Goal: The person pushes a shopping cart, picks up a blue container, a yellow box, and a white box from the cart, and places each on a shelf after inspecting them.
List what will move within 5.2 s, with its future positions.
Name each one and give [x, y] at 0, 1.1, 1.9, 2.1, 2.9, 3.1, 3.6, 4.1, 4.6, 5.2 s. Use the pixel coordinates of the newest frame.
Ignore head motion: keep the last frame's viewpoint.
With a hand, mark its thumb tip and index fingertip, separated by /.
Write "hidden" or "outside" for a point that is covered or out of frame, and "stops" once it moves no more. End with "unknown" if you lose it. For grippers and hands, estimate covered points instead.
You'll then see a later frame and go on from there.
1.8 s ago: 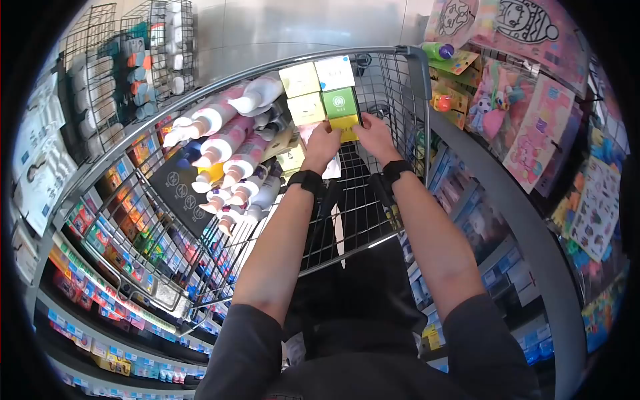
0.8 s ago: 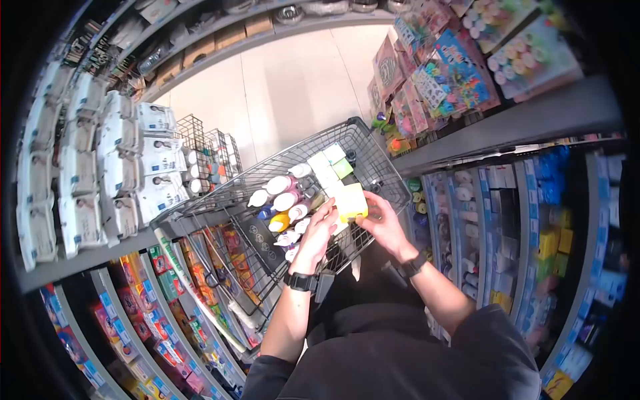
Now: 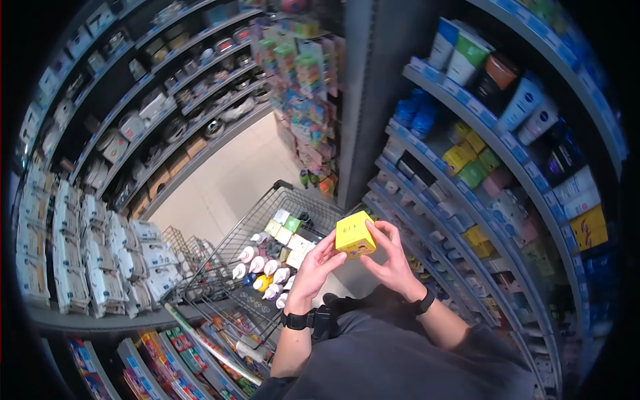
small yellow box: [355, 234] [477, 201] [450, 169] [448, 172] [444, 177] [442, 170] [441, 171] [433, 172] [434, 171] [439, 174]
left hand: [345, 257]/[338, 230] [468, 205]/[462, 183] [441, 167]/[443, 161] [439, 164]/[441, 165] [434, 172]/[433, 166] [435, 172]/[436, 162] [435, 169]/[439, 163] [434, 169]/[431, 161] [428, 161]/[425, 163] [432, 163]/[430, 159]
right hand: [364, 260]/[368, 223] [483, 219]/[486, 203] [461, 192]/[463, 184] [458, 190]/[460, 183] [458, 190]/[452, 184] [455, 189]/[452, 182] [449, 189]/[449, 186] [448, 191]/[450, 188] [450, 187]/[447, 180] [452, 189]/[445, 181]

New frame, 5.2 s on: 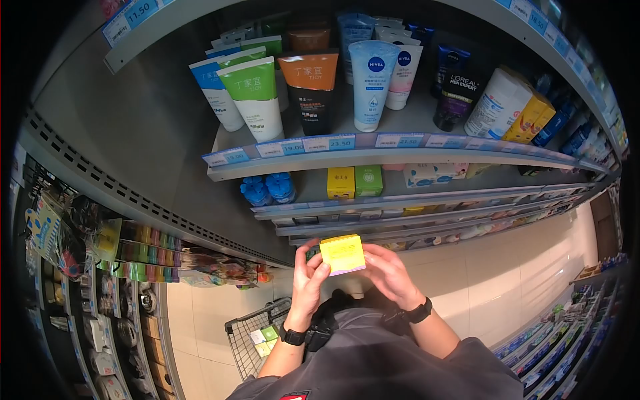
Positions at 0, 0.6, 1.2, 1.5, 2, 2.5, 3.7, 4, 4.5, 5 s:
small yellow box: [343, 254] [341, 257] [347, 257] [350, 259] [357, 256] [349, 267] [333, 271] [327, 265] [335, 210] [339, 178]
left hand: [328, 264]/[321, 241] [329, 265]/[334, 248] [329, 262]/[327, 242] [333, 267]/[329, 242] [341, 284]/[324, 240] [337, 292]/[328, 249] [314, 266]/[318, 253] [309, 261]/[309, 245] [330, 230]/[318, 203] [334, 195]/[324, 165]
right hand: [368, 255]/[353, 246] [372, 260]/[361, 249] [371, 259]/[363, 241] [370, 263]/[364, 237] [377, 278]/[374, 230] [369, 284]/[361, 243] [349, 289]/[350, 251] [340, 280]/[343, 247] [346, 231]/[353, 194] [350, 190]/[355, 160]

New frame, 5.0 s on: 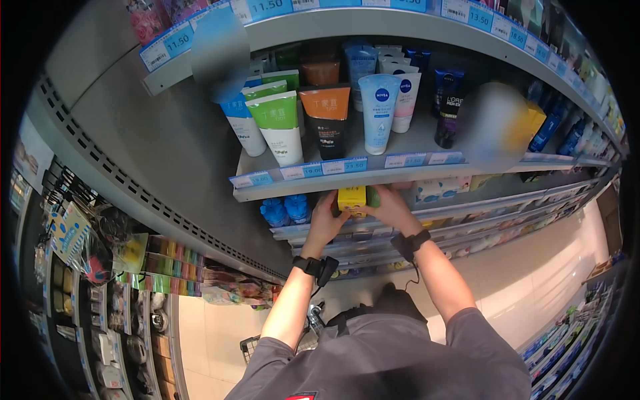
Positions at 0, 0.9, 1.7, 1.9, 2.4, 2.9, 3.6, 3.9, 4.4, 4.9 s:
small green box: [284, 351] [284, 351] [284, 351] [284, 351] [284, 351] [284, 351] [284, 351] [284, 351] [286, 353] [293, 374]
left hand: [348, 213]/[338, 186] [344, 221]/[319, 203] [375, 340]/[361, 343] [366, 361]/[355, 361] [328, 397]/[323, 393] [282, 376]/[288, 372] [291, 354]/[291, 356] [290, 355]/[290, 356] [292, 357]/[290, 354] [308, 381]/[301, 378]
right hand: [363, 208]/[367, 180] [375, 214]/[383, 189] [371, 310]/[357, 305] [350, 344]/[335, 340] [311, 378]/[303, 374] [275, 361]/[275, 357] [282, 348]/[282, 342] [284, 349]/[285, 346] [287, 346]/[288, 343] [295, 367]/[298, 365]

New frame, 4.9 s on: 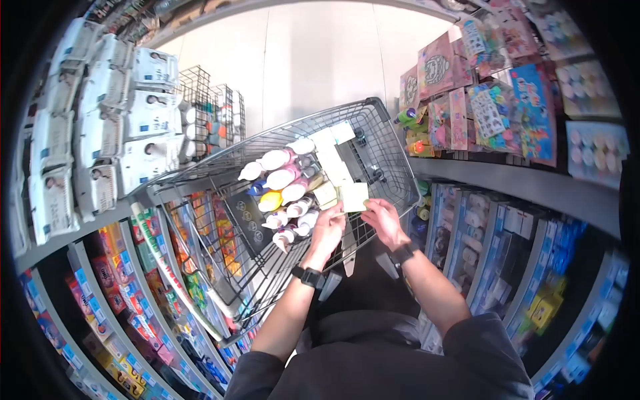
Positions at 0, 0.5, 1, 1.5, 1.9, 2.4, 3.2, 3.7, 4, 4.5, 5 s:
small green box: [354, 197] [397, 280] [478, 353] [498, 370] [503, 367] [513, 364] [514, 368] [510, 375] [512, 371] [506, 375] [508, 375]
left hand: [343, 220]/[342, 205] [371, 292]/[374, 280] [463, 354]/[470, 332] [496, 365]/[500, 348] [506, 362]/[512, 350] [514, 359]/[523, 341] [515, 365]/[518, 345] [499, 376]/[522, 356] [499, 374]/[523, 358] [495, 376]/[518, 360] [500, 372]/[521, 362]
right hand: [367, 203]/[366, 203] [409, 286]/[412, 277] [477, 364]/[486, 348] [491, 383]/[497, 369] [494, 376]/[499, 361] [504, 374]/[507, 361] [504, 381]/[509, 366] stops

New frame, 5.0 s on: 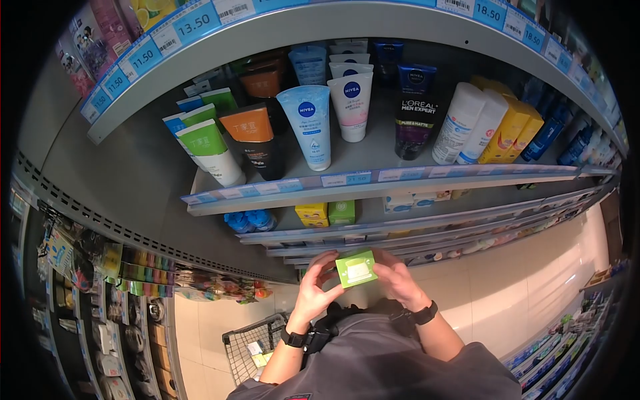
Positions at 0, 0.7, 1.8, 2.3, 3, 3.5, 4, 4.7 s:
small green box: [356, 268] [350, 269] [354, 272] [357, 277] [347, 275] [369, 280] [346, 275] [355, 266]
left hand: [348, 287]/[337, 255] [350, 294]/[337, 258] [349, 291]/[336, 259] [352, 293]/[339, 257] [352, 293]/[337, 261] [363, 299]/[348, 259] [357, 291]/[339, 264] [347, 292]/[334, 254]
right hand: [375, 264]/[365, 251] [375, 262]/[354, 262] [376, 269]/[365, 259] [382, 271]/[364, 272] [366, 278]/[360, 257] [383, 267]/[363, 259] [372, 271]/[364, 257] [373, 284]/[368, 244]

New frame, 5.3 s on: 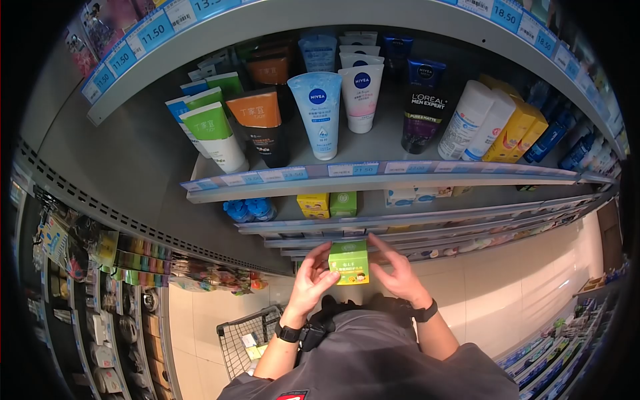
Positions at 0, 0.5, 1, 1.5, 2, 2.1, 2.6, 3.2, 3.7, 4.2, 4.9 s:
small green box: [349, 262] [350, 264] [354, 258] [336, 263] [333, 256] [337, 246] [349, 202] [343, 201] stops
left hand: [340, 276]/[330, 245] [324, 261]/[331, 252] [331, 271]/[332, 255] [320, 269]/[317, 249] [320, 274]/[316, 245] [326, 272]/[318, 237] [348, 240]/[336, 216] [342, 237]/[330, 215] [333, 262]/[334, 255] [356, 316]/[354, 311] [302, 399]/[299, 392]
right hand: [376, 266]/[371, 238] [366, 280]/[368, 245] [370, 269]/[368, 247] [357, 279]/[357, 247] [338, 275]/[352, 239] [343, 265]/[359, 229] [356, 216]/[367, 186] [355, 217]/[363, 195] [360, 265]/[360, 250] [379, 306]/[370, 302] [314, 397]/[309, 391]

